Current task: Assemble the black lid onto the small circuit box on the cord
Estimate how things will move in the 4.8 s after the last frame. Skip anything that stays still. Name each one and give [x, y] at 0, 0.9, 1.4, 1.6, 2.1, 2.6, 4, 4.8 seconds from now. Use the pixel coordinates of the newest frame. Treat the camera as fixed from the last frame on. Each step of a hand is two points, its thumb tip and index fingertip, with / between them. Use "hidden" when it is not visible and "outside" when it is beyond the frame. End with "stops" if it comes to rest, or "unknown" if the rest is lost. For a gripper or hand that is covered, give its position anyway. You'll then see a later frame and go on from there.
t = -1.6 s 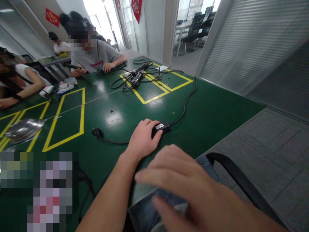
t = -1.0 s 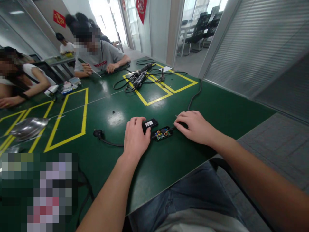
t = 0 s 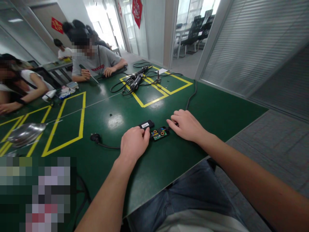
black plastic lid with white label: [146, 126] [146, 126] [146, 126] [146, 126] [148, 124] [155, 126] [161, 134] [161, 133]
left hand: [146, 129]/[144, 138] [150, 130]/[146, 138] [151, 130]/[146, 139] [151, 131]/[147, 139] [150, 129]/[148, 127] [152, 132]/[153, 121] [158, 140]/[162, 130] [159, 140]/[161, 129]

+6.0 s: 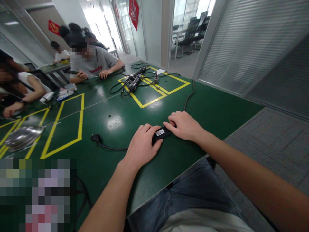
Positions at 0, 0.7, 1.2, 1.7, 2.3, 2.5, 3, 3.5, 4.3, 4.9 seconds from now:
black plastic lid with white label: [160, 133] [161, 133] [161, 133] [161, 133] [150, 125] stops
left hand: [159, 139]/[161, 129] [159, 139]/[161, 129] [160, 139]/[161, 129] [159, 139]/[161, 129] [148, 130]/[148, 122] [145, 131]/[146, 123] [147, 131]/[145, 140] stops

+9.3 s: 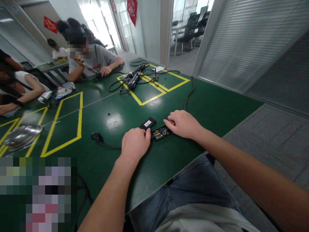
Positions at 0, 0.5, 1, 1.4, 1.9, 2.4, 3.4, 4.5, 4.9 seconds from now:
black plastic lid with white label: [148, 123] [148, 123] [148, 123] [148, 124] [151, 121] [158, 131] [148, 125] stops
left hand: [148, 130]/[145, 139] [148, 130]/[145, 139] [147, 129]/[145, 139] [145, 128]/[142, 134] [147, 128]/[146, 118] [157, 137]/[159, 127] [144, 127]/[144, 134] [147, 129]/[143, 138] [149, 129]/[143, 137]

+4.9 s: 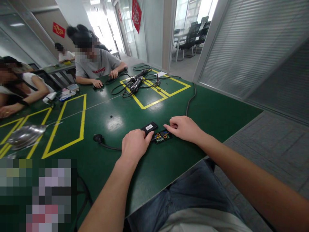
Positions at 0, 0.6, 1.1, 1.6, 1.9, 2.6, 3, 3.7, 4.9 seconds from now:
black plastic lid with white label: [150, 128] [150, 128] [161, 135] [153, 126] [149, 127] [148, 127] [149, 127] [162, 135] [150, 127]
left hand: [150, 132]/[144, 141] [147, 131]/[145, 121] [160, 141]/[161, 131] [151, 132]/[150, 122] [146, 129]/[144, 131] [149, 132]/[144, 140] [147, 133]/[145, 123] [160, 141]/[161, 132] [149, 131]/[146, 140]
right hand: [164, 126]/[174, 130] [165, 123]/[171, 128] [163, 126]/[168, 127] [166, 122]/[169, 127] [165, 121]/[173, 132] [164, 123]/[174, 132] [166, 121]/[173, 130] [164, 124]/[172, 130] [163, 123]/[175, 131]

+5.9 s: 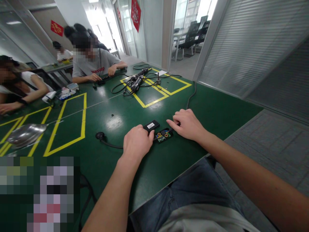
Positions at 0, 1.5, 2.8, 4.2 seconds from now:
black plastic lid with white label: [151, 126] [159, 132] [165, 133] [152, 126]
left hand: [151, 131]/[147, 139] [159, 136]/[160, 127] [164, 140]/[163, 130] [152, 127]/[149, 136]

